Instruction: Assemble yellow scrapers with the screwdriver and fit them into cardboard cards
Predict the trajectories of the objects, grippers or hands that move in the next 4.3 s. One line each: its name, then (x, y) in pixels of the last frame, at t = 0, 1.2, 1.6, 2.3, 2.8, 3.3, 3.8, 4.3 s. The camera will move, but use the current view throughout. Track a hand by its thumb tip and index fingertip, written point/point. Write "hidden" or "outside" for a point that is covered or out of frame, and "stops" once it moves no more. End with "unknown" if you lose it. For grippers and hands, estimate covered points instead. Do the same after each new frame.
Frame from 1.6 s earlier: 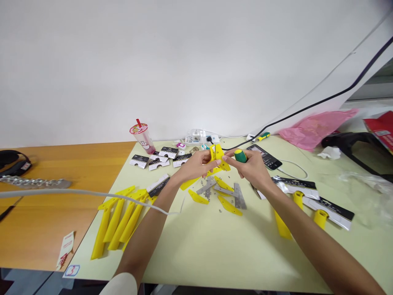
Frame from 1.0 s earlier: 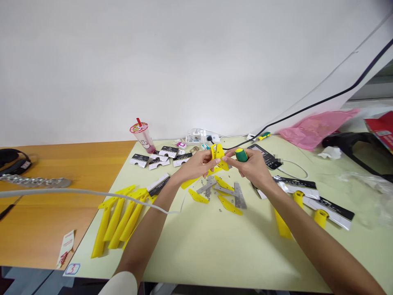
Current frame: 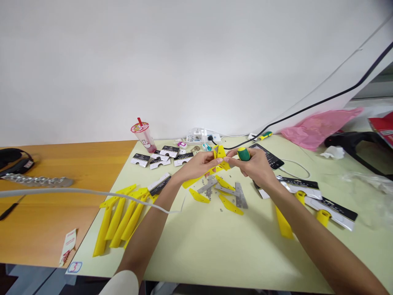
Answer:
yellow plastic scraper: (214, 165) (213, 166) (213, 166) (213, 165) (211, 165) (209, 168) (210, 168) (206, 172)
metal scraper blade: hidden hidden hidden (228, 155) (228, 152) (227, 153) (230, 160) (231, 165)
right hand: (222, 158)/(228, 159) (223, 158)/(227, 159) (225, 154)/(229, 157) (225, 156)/(227, 155) (229, 151)/(233, 152) (227, 153)/(229, 150) (222, 157)/(227, 154) (222, 161)/(228, 160)

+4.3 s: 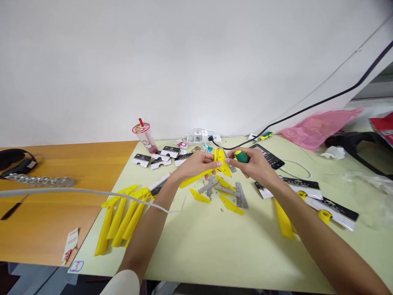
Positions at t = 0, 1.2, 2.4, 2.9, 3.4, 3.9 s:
metal scraper blade: (231, 165) (231, 164) (224, 150) stops
left hand: (228, 166)/(221, 170) (227, 166)/(223, 170) (227, 163)/(227, 164) stops

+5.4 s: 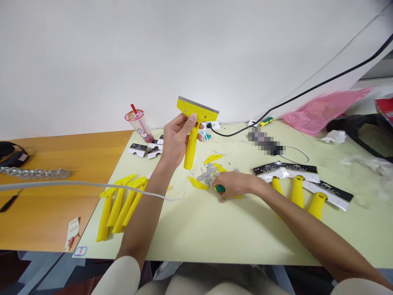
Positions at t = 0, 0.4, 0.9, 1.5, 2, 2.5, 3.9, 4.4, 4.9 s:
yellow plastic scraper: (194, 131) (193, 131) (184, 164) (187, 176) (192, 182) (191, 184) (190, 179) stops
green and yellow screwdriver: (220, 189) (219, 190) (217, 182) (219, 175) (228, 150) (200, 154) (221, 149) (228, 175) (214, 177)
metal scraper blade: (199, 105) (197, 107) (186, 143) (191, 155) (199, 163) (198, 164) (193, 160) stops
left hand: (201, 113)/(200, 118) (199, 114)/(199, 121) (187, 147)/(187, 150) (191, 160)/(191, 164) (199, 168)/(199, 171) (198, 169)/(200, 169) (194, 166)/(193, 171) (191, 164)/(190, 168) (191, 164)/(191, 168)
right hand: (222, 201)/(220, 193) (220, 197)/(216, 193) (216, 192)/(215, 186) (216, 179)/(216, 180) (210, 150)/(216, 152) (190, 157)/(192, 158) (209, 155)/(212, 157) (220, 178)/(220, 178) (210, 180)/(209, 181)

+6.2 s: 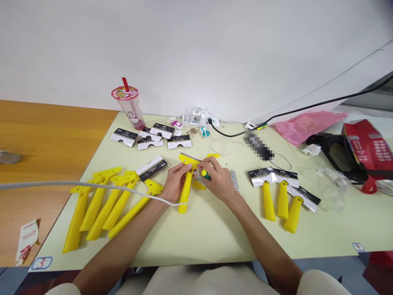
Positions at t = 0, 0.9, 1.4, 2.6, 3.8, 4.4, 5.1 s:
yellow plastic scraper: (188, 180) (189, 181) (188, 182) (188, 182) (188, 183) (191, 183) (199, 170)
green and yellow screwdriver: (206, 175) (213, 169) (213, 170) (213, 170) (215, 166) (215, 165) (223, 164)
metal scraper blade: (191, 157) (192, 158) (192, 158) (193, 159) (193, 159) (197, 160) (204, 156)
left hand: (194, 165)/(191, 170) (195, 167)/(193, 173) (195, 167)/(193, 173) (195, 167)/(194, 172) (196, 167)/(195, 172) (202, 170)/(201, 171) (197, 180)/(211, 167)
right hand: (202, 170)/(198, 168) (200, 168)/(201, 169) (200, 169)/(200, 169) (200, 168)/(201, 170) (199, 169)/(204, 167) (198, 167)/(203, 170) (205, 162)/(210, 167)

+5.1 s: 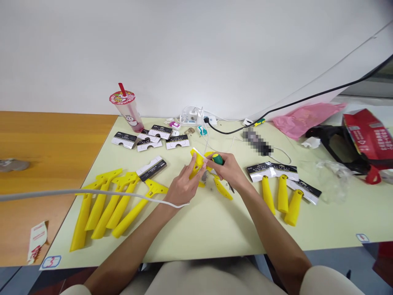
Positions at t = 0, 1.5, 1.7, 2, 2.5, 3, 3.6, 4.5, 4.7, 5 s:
yellow plastic scraper: (196, 168) (175, 172) (176, 172) (176, 171) (179, 172) (180, 171) (182, 171) (184, 179) stops
green and yellow screwdriver: (219, 161) (219, 185) (220, 185) (220, 184) (235, 166) (248, 148) (226, 146) (204, 157) stops
metal scraper blade: (200, 154) (186, 147) (187, 147) (187, 147) (190, 149) (188, 149) (193, 151) hidden hidden hidden
left hand: (195, 177)/(208, 164) (178, 168)/(180, 149) (178, 168)/(179, 148) (179, 168)/(178, 149) (182, 169)/(180, 152) (182, 166)/(180, 153) (184, 169)/(184, 154) (189, 174)/(192, 158) stops
right hand: (201, 159)/(207, 165) (212, 189)/(212, 189) (212, 188)/(213, 189) (214, 184)/(212, 186) (217, 163)/(218, 163) (223, 142)/(223, 141) (205, 144)/(204, 145) (191, 160)/(191, 161) (191, 158)/(193, 160) (192, 159)/(193, 158)

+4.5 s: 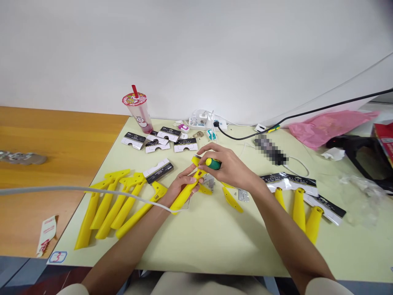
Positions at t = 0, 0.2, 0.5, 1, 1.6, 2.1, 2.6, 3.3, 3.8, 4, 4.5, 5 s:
green and yellow screwdriver: (214, 164) (214, 162) (214, 161) (241, 139) (222, 145) (213, 149) (212, 151) (214, 151) stops
left hand: (196, 180)/(200, 163) (197, 180)/(201, 164) (196, 180)/(200, 164) (194, 174)/(194, 158) (194, 174)/(195, 158) (194, 174)/(194, 157) (194, 174)/(195, 158) stops
right hand: (199, 166)/(200, 167) (200, 164)/(202, 167) (200, 165)/(202, 164) (237, 136)/(231, 120) (225, 155)/(233, 133) (216, 156)/(218, 139) (215, 157)/(214, 141) (214, 160)/(210, 124) (214, 160)/(208, 130) (213, 159)/(205, 141) (215, 159)/(205, 138) (215, 160)/(206, 134)

